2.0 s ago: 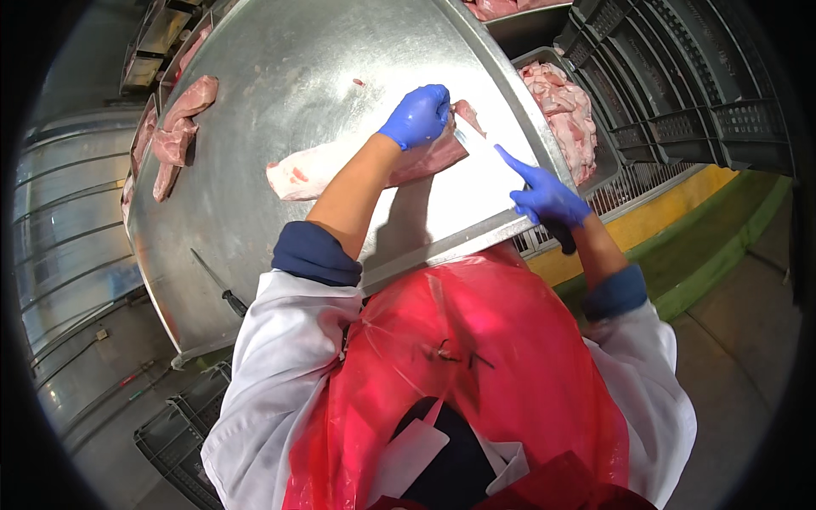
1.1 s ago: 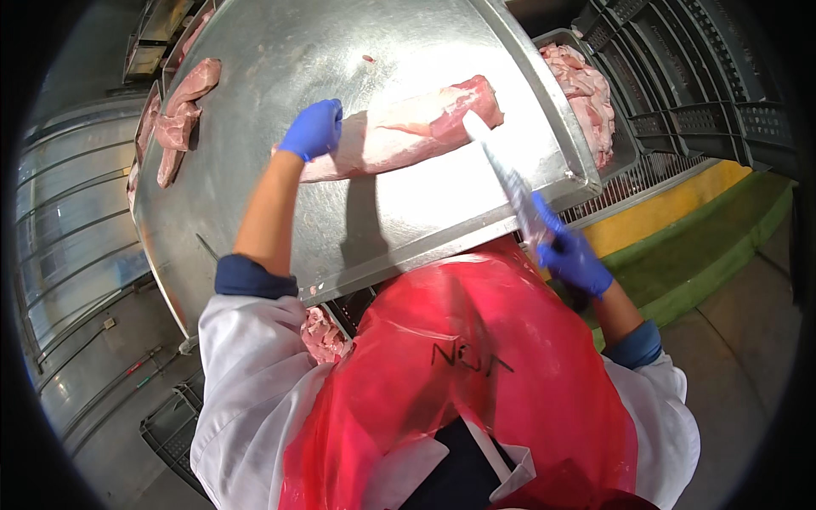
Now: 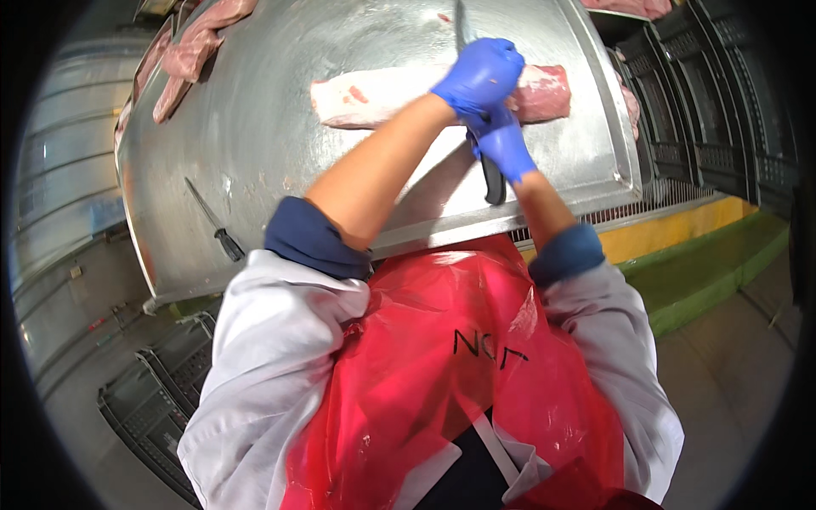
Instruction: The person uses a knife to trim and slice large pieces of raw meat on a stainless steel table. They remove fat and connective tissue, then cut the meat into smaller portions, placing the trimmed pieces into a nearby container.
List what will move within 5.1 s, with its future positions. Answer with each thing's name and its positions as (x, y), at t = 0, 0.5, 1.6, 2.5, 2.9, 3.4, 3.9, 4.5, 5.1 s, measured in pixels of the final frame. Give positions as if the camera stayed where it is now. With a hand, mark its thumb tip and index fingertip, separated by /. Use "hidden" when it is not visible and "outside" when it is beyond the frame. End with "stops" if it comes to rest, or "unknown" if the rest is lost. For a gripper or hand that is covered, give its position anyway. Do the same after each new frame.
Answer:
large black-handled knife: (474, 99) (461, 151) (382, 100) (423, 148) (573, 91) (558, 101) (544, 139) (581, 95) (546, 61)
long pork loin: (431, 97) (420, 99) (424, 108) (443, 112) (443, 112) (449, 134) (456, 132) (485, 120) (479, 118)
wide strip of pork fat: hidden (468, 92) (460, 62) outside (659, 85) hidden hidden hidden hidden
left hand: (522, 72)/(510, 73) (524, 63)/(521, 81) (485, 15)/(473, 34) unknown
right hand: (475, 130)/(479, 97) (459, 170)/(471, 141) (388, 149)/(398, 121) (426, 171)/(422, 123) (575, 111)/(585, 69) (563, 122)/(567, 82) (546, 154)/(551, 107) (574, 118)/(591, 77) (541, 72)/(547, 35)

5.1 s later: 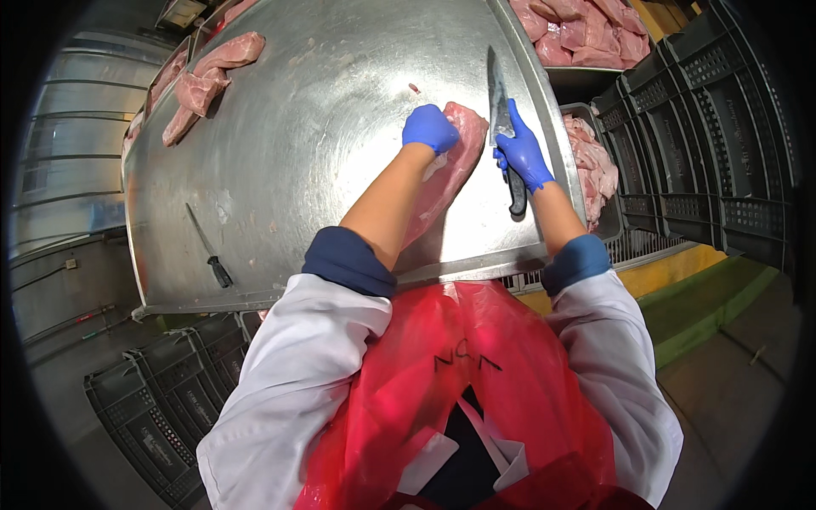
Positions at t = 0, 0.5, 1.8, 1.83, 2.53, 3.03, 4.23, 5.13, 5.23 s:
large black-handled knife: (502, 127) (460, 152) (430, 226) (423, 214) (397, 186) (389, 257) (403, 192) (541, 224) (549, 202)
long pork loin: (437, 182) (427, 190) (396, 210) (392, 213) (395, 209) (377, 213) (377, 206) (430, 197) (443, 186)
long strip of meat trimming: hidden hidden (388, 161) (388, 161) (367, 201) (341, 219) (218, 336) hidden hidden
left hand: (452, 129)/(437, 131) (442, 121)/(431, 125) (384, 93)/(387, 99) (386, 92)/(390, 97) (369, 180)/(369, 167) (348, 172)/(352, 163) (192, 378)/(186, 377) (420, 126)/(406, 118) (447, 119)/(431, 120)
right hand: (496, 139)/(506, 101) (474, 168)/(453, 130) (436, 235)/(426, 189) (431, 228)/(423, 183) (401, 200)/(400, 159) (394, 264)/(385, 219) (414, 209)/(402, 164) (534, 247)/(552, 188) (540, 228)/(563, 174)

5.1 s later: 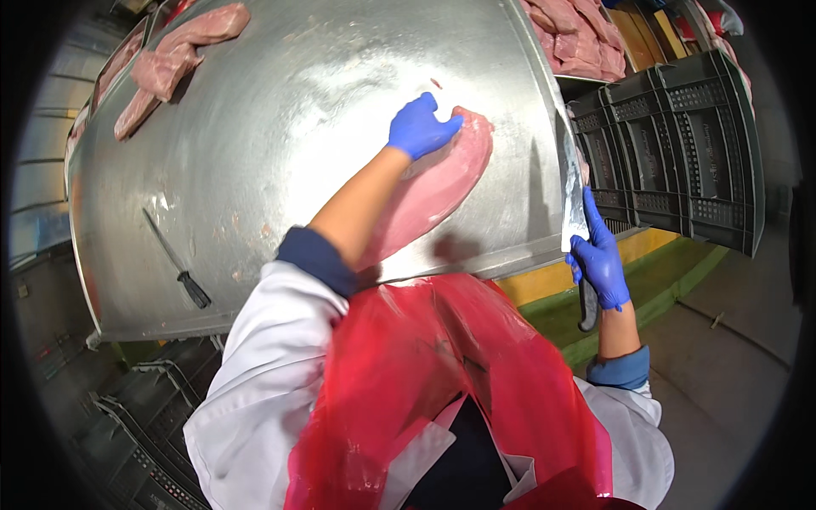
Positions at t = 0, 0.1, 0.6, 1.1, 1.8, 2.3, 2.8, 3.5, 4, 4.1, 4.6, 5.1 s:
large black-handled knife: (575, 223) (577, 203) (482, 134) (491, 191) (472, 246) (433, 147) (414, 252) (467, 116) (491, 143) (499, 147) (507, 120) (472, 149)
long pork loin: (436, 194) (443, 182) (425, 194) (427, 196) (405, 207) (402, 196) (403, 201) (405, 194) (428, 175) (438, 170) (424, 189) (425, 192)
thin strip of meat trimming: hidden hidden hidden (464, 126) (395, 117) (408, 154) (375, 187) (243, 398) hidden hidden hidden hidden
left hand: (448, 123)/(427, 113) (466, 117)/(445, 116) (455, 113)/(453, 117) (468, 105)/(466, 114) (373, 80)/(378, 84) (404, 150)/(399, 137) (382, 145)/(387, 128) (240, 416)/(236, 415) (427, 114)/(420, 111) (461, 107)/(457, 110) (461, 120)/(446, 131) (487, 118)/(479, 122)
right hand: (572, 244)/(582, 192) (571, 226)/(587, 180) (488, 155)/(492, 115) (495, 193)/(487, 151) (495, 265)/(479, 219) (437, 166)/(438, 123) (428, 257)/(412, 212) (464, 132)/(471, 97) (486, 146)/(521, 124) (491, 153)/(527, 133) (494, 139)/(519, 111) (476, 166)/(469, 131)

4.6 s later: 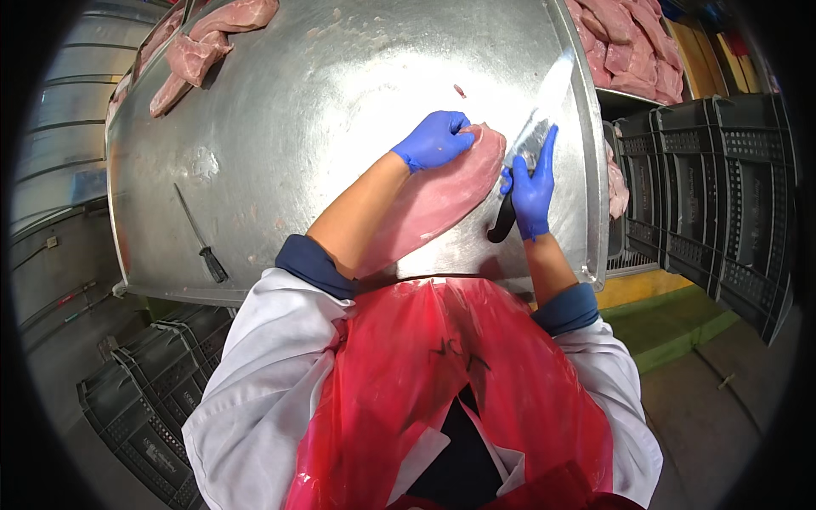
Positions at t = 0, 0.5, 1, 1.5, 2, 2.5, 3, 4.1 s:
large black-handled knife: (532, 140) (488, 169) (406, 233) (438, 147) (431, 235) (585, 262) (596, 265) (596, 271)
long pork loin: (437, 201) (432, 210) (451, 168) (451, 168) (451, 168) (451, 168) (451, 168) (705, 11)
cut half of pork loin: hidden hidden hidden hidden (348, 197) (432, 154) outside hidden
small strip of meat trimming: hidden (505, 142) (293, 228) hidden hidden hidden hidden hidden
left hand: (478, 137)/(462, 147) (501, 141)/(494, 143) (256, 244)/(253, 208) (274, 330)/(257, 325) (361, 203)/(341, 181) (402, 110)/(437, 98) (507, 124)/(475, 73) (636, 38)/(598, 12)
right hand: (514, 160)/(548, 130) (489, 189)/(489, 148) (417, 245)/(402, 200) (448, 166)/(432, 126) (459, 276)/(438, 228) (570, 295)/(595, 260) (580, 298)/(607, 269) (582, 295)/(609, 269)

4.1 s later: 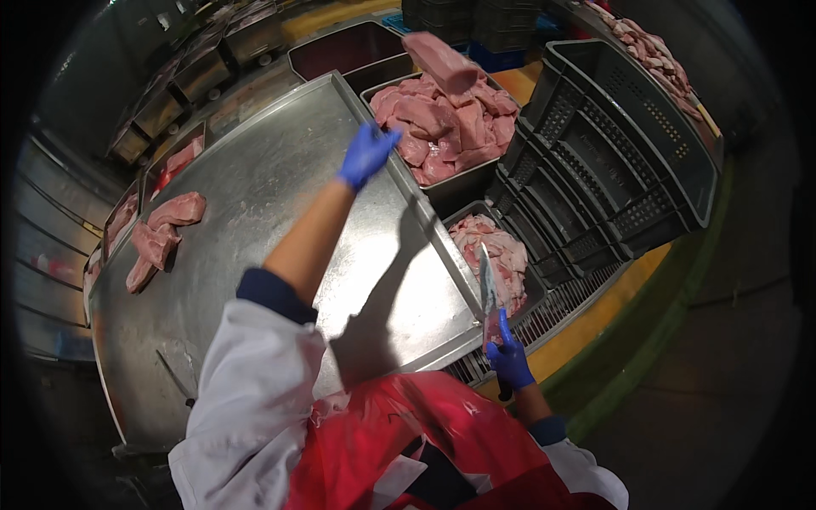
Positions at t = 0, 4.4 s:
right hand: (491, 344)/(502, 311) outside/(164, 494)

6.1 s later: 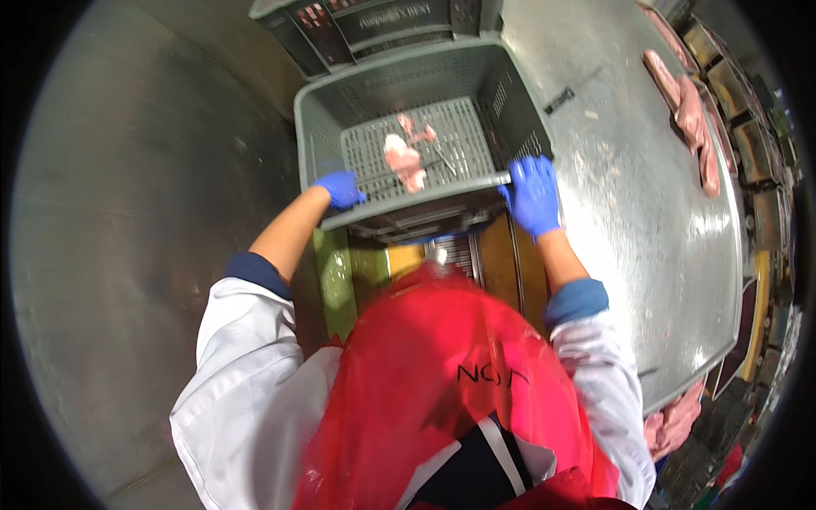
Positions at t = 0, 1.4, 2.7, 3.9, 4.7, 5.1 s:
large black-handled knife: hidden (611, 389) (631, 380) (660, 316) (638, 310) (650, 293)
gray perforated plastic crate: (421, 138) (721, 271) stops
fat-covered pork loin: (690, 112) (690, 112) (701, 106) (628, 276) stops
left hand: (368, 192)/(363, 183) outside (694, 99)/(695, 98) (657, 275)/(673, 259) (660, 279)/(675, 262) (625, 293)/(654, 268)
right hand: (507, 187)/(516, 170) (589, 395)/(606, 406) (616, 378)/(626, 379) (656, 317)/(662, 317) (638, 305)/(658, 303) (650, 295)/(662, 289)

